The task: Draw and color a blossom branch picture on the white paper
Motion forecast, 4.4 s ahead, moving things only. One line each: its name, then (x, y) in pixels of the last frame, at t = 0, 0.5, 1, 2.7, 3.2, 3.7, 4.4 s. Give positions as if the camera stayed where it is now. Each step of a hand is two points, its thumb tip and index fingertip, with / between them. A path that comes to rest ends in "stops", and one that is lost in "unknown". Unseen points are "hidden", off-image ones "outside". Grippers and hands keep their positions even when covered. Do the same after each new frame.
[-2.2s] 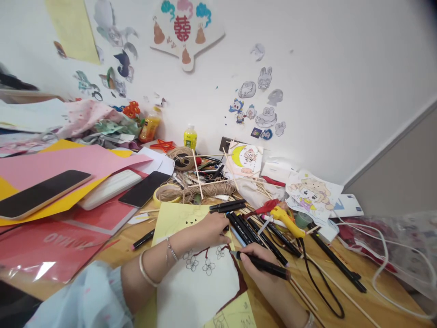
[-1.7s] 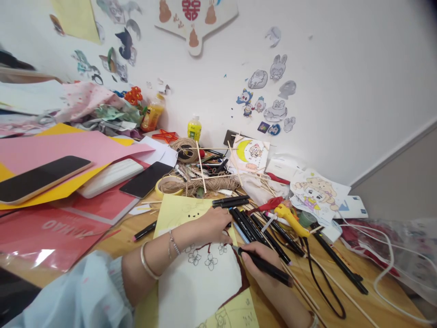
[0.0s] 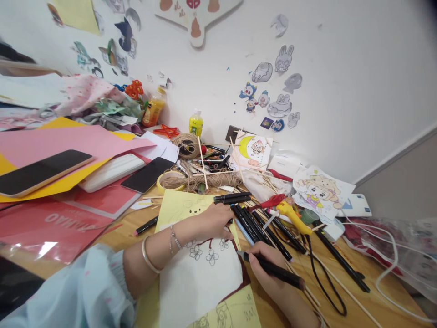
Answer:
white paper with blossom branch drawing: (199, 279) (200, 279) (200, 279) (201, 275) (201, 287) (201, 290) (201, 291)
black marker with brown tip: (273, 270) (275, 271) (277, 269) (275, 252) (268, 256) (269, 258) (273, 258)
left hand: (232, 239)/(230, 227) (233, 239)/(231, 227) (232, 238)/(230, 227) (228, 236)/(237, 228) (230, 239)/(237, 230) (230, 239)/(240, 230) (230, 239)/(237, 233)
right hand: (250, 254)/(250, 265) (253, 255)/(255, 268) (254, 255)/(258, 269) (260, 241)/(254, 242) (255, 247)/(253, 256) (254, 249)/(250, 255) (258, 249)/(257, 260)

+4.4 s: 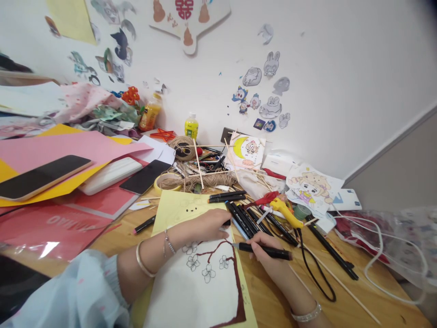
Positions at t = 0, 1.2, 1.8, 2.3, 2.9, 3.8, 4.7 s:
white paper with blossom branch drawing: (198, 284) (198, 285) (197, 285) (197, 285) (197, 264) (192, 211) (203, 228)
black marker with brown tip: (265, 251) (267, 251) (267, 252) (267, 253) (279, 239) (291, 238) (292, 238)
black marker cap: (227, 223) (226, 223) (226, 223) (227, 224) (204, 217) (173, 171) (185, 182)
left hand: (225, 235)/(232, 229) (225, 235)/(228, 231) (225, 234)/(228, 230) (225, 235)/(229, 230) (196, 225)/(202, 222) (185, 178)/(181, 176) (194, 194)/(187, 187)
right hand: (251, 243)/(251, 253) (253, 243)/(254, 255) (254, 245)/(255, 257) (254, 245)/(256, 257) (270, 229)/(266, 237) (281, 225)/(274, 232) (284, 226)/(277, 231)

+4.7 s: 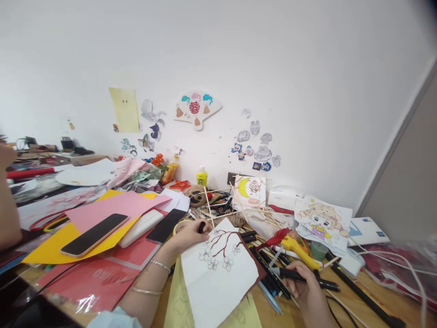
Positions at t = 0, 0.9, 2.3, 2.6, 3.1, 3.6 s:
white paper with blossom branch drawing: (218, 272) (223, 300) (225, 272) stops
black marker with brown tip: (306, 279) (301, 274) hidden (278, 291) (243, 237) (226, 224)
black marker cap: (201, 227) (220, 255) (241, 269) (247, 279) hidden hidden
left hand: (209, 238)/(203, 232) (221, 272)/(223, 263) (252, 279)/(252, 276) (259, 295)/(257, 289) (240, 245)/(238, 250) (223, 224)/(227, 234)
right hand: (295, 265)/(291, 273) (290, 268)/(281, 269) unknown

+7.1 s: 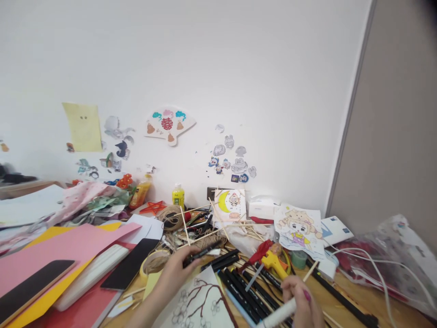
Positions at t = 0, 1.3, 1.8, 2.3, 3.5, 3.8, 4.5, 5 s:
white paper with blossom branch drawing: (198, 305) (198, 305) (198, 305) (198, 305) outside outside outside (206, 326)
black marker with brown tip: (202, 252) (191, 252) stops
white marker with pink end: (281, 313) (243, 293) (248, 294) (247, 297) outside (283, 301) (282, 304) (291, 297)
left hand: (199, 258)/(200, 253) (228, 297)/(226, 292) (229, 297)/(233, 288) (233, 302)/(233, 304) (196, 302)/(198, 299) (208, 290)/(208, 290) (215, 283)/(214, 281) (212, 278)/(212, 276)
right hand: (290, 279)/(279, 290) (266, 277)/(255, 281) (256, 283)/(246, 289) (256, 287)/(248, 293) outside (271, 285)/(258, 282) (258, 285)/(252, 275) (260, 283)/(262, 268)

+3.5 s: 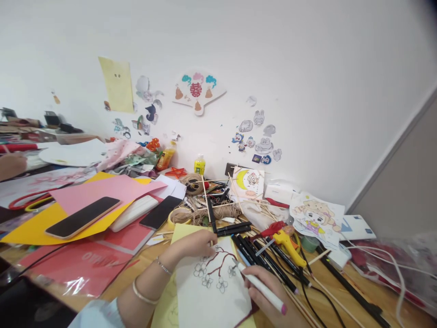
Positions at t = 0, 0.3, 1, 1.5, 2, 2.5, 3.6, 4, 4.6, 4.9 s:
white paper with blossom branch drawing: (212, 286) (223, 279) (234, 274) (240, 271) (238, 290) (234, 301) (233, 311) stops
white marker with pink end: (263, 289) (296, 271) (292, 273) (303, 270) (315, 268) (313, 276) (263, 281) (263, 278) stops
left hand: (213, 253)/(214, 251) (226, 246)/(225, 246) (232, 242)/(230, 241) (231, 238)/(230, 237) (230, 261)/(229, 262) (230, 266)/(239, 267) (237, 295)/(253, 277) stops
right hand: (250, 290)/(244, 278) (287, 256)/(273, 251) (272, 254)/(265, 245) (275, 253)/(276, 241) (293, 248)/(283, 247) (284, 257)/(280, 255) (242, 285)/(249, 297) stops

